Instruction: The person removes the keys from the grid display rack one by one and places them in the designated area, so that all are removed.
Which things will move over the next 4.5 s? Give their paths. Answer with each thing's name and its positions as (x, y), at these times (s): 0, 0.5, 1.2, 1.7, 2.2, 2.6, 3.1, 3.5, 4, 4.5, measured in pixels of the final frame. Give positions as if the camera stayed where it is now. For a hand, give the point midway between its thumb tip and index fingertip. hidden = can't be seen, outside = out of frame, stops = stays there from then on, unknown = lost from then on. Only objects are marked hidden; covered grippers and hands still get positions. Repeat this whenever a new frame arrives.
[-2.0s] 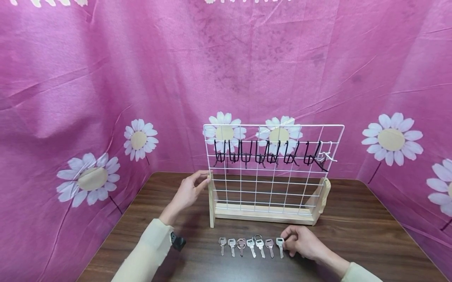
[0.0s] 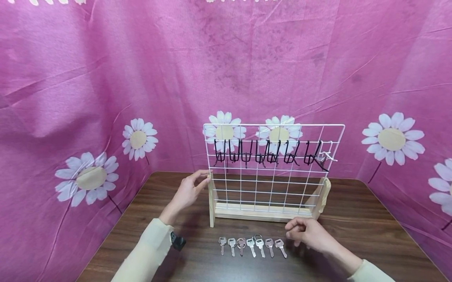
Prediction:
right hand: (292, 236) (297, 224) (308, 208) (315, 198) (323, 188) (330, 178) (333, 168) stops

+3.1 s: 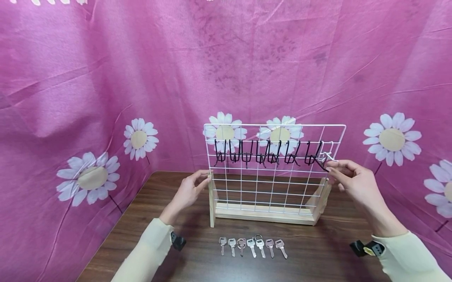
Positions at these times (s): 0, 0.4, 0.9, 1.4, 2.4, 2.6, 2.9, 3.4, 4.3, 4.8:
silver key: (323, 159) (323, 159) (323, 160) (323, 161) (331, 169) (330, 173) (329, 176) (322, 185) (306, 204) (301, 211)
right hand: (333, 168) (333, 165) (331, 164) (331, 166) (339, 173) (341, 173) (339, 177) (331, 186) (315, 204) (311, 210)

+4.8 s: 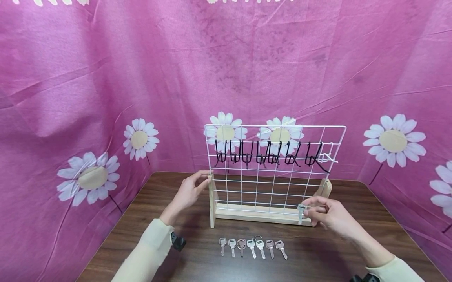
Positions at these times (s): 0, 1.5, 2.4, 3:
silver key: (301, 212) (290, 242) (290, 247) (291, 249)
right hand: (311, 211) (298, 241) (297, 247) (297, 248)

